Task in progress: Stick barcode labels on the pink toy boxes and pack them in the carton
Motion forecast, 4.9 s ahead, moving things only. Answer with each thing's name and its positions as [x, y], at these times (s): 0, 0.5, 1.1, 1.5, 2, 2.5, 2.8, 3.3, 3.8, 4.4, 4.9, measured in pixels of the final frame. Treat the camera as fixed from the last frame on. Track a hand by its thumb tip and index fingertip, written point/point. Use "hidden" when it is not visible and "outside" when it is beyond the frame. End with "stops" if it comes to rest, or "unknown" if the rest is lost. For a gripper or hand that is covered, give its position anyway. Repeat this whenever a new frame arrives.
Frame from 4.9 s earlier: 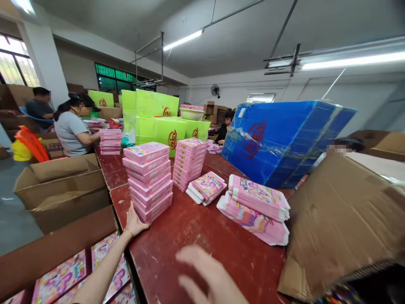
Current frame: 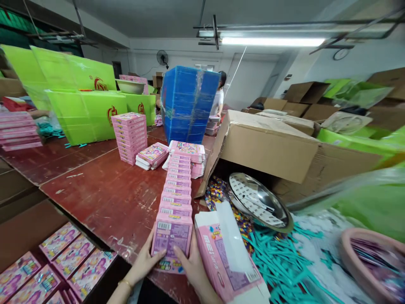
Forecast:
bunch of pink toy boxes: [175, 207] [176, 209] [176, 207] [178, 196] stops
white barcode label sheet: [236, 241] [236, 241] [233, 239] [234, 239] [232, 227] [207, 235] [196, 229] [199, 230] [196, 236] [188, 226] [168, 226]
left hand: [158, 247]/[155, 225] [166, 249]/[163, 229] [163, 259]/[146, 229] outside/[237, 300] outside/[229, 269] [224, 255]/[216, 238] [201, 238]/[188, 220] [188, 230]/[181, 221] [182, 227]/[176, 218] [175, 221]/[170, 215] [190, 239]/[182, 226]
right hand: [187, 244]/[192, 226] [191, 263]/[199, 235] [243, 273]/[242, 257] [262, 266]/[265, 257] [254, 255]/[247, 247] [226, 280]/[234, 246] [226, 260]/[221, 261] [234, 244]/[235, 244] [239, 238]/[235, 233] [230, 236]/[228, 240] [212, 244]/[209, 252]

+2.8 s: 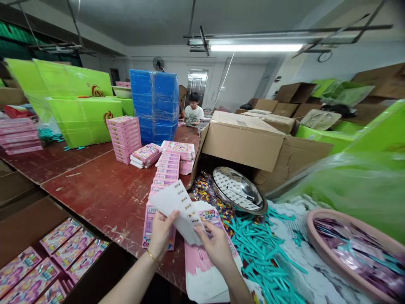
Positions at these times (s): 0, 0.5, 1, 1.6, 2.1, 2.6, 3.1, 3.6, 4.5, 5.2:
white barcode label sheet: [178, 210] [180, 210] [177, 214] [171, 207] [154, 209] [151, 206] [145, 208] [142, 205] [143, 208] [135, 227]
small barcode label: hidden hidden hidden hidden hidden hidden [123, 184] [121, 186] [120, 186] [118, 203]
left hand: [174, 207]/[169, 200] [164, 201]/[160, 198] [160, 200]/[158, 196] [155, 196]/[154, 195] [167, 211]/[164, 206] [162, 206]/[158, 201] [158, 209]/[154, 204] [159, 211]/[156, 207] [156, 208]/[151, 203] [146, 226]/[142, 221]
right hand: [196, 226]/[194, 229] [202, 214]/[204, 215] [203, 206]/[203, 206] [197, 206]/[199, 212] [184, 213]/[184, 222] [182, 216]/[184, 222] [176, 218]/[174, 217] [175, 220]/[176, 223] [180, 212]/[180, 212] [160, 205]/[161, 192]

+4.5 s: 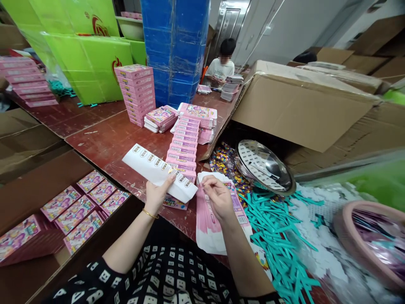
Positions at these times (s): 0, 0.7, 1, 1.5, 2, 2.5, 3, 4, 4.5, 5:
white barcode label sheet: [160, 173] [152, 187] [152, 185] [154, 185] [155, 182] [157, 183] [150, 185] [147, 185] [149, 185] [160, 181]
small barcode label: [136, 149] [135, 165] [135, 164] [134, 161] [132, 160] [135, 161] [127, 164] [123, 165] [126, 165] [141, 163]
left hand: [174, 175]/[169, 169] [163, 189]/[159, 184] [162, 187]/[158, 181] [163, 184]/[160, 179] [160, 176]/[158, 173] [162, 176]/[160, 173] [155, 176]/[151, 172] [152, 177]/[148, 172] [153, 178]/[150, 173] [162, 175]/[158, 170]
right hand: [203, 184]/[202, 184] [177, 172]/[179, 160] [183, 160]/[185, 160] [178, 168]/[182, 161] [178, 184]/[178, 186] [178, 170]/[186, 155] [180, 154]/[177, 142] [183, 141]/[187, 142] [186, 142]/[187, 137] [172, 182]/[174, 185]

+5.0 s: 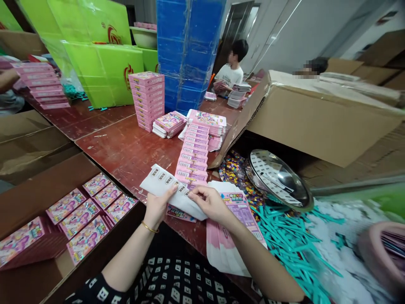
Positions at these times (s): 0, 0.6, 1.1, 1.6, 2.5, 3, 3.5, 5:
white barcode label sheet: [173, 192] [176, 194] [174, 198] [169, 204] [172, 200] [190, 195] [197, 202] [166, 206]
small barcode label: [154, 172] [159, 174] [153, 172] [149, 178] [152, 176] [170, 177] [173, 179] [142, 185]
left hand: [177, 186]/[171, 180] [178, 186]/[173, 181] [170, 181]/[166, 177] [162, 186]/[159, 181] [166, 182]/[161, 178] [176, 183]/[168, 168] [181, 181]/[181, 184] [149, 183]/[149, 190]
right hand: [187, 194]/[188, 197] [186, 189]/[194, 163] [199, 172]/[210, 154] [196, 149]/[193, 139] [200, 136]/[199, 132] [191, 188]/[193, 194] [195, 185]/[197, 164] [198, 136]/[199, 128]

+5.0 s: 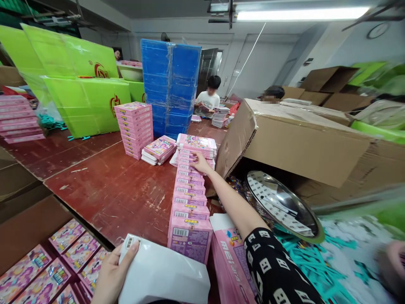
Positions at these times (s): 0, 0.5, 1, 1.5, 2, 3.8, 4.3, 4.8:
white barcode label sheet: [163, 273] [164, 269] [164, 267] [166, 271] [189, 265] [116, 270] [105, 275] [120, 271]
small barcode label: [129, 243] [128, 243] [130, 241] [131, 242] [168, 242] [106, 253] [106, 223] [114, 213]
left hand: [139, 241]/[139, 247] [137, 241]/[137, 247] [140, 240]/[140, 246] [139, 238]/[140, 245] [161, 244]/[164, 236] [82, 271]/[81, 259] [93, 216]/[94, 242] [96, 214]/[112, 230]
right hand: [190, 163]/[191, 154] [190, 151]/[193, 156] [189, 155]/[191, 157] [195, 154]/[194, 148] [167, 247]/[174, 249] [92, 269]/[130, 210] [121, 212]/[136, 194] [122, 209]/[135, 193]

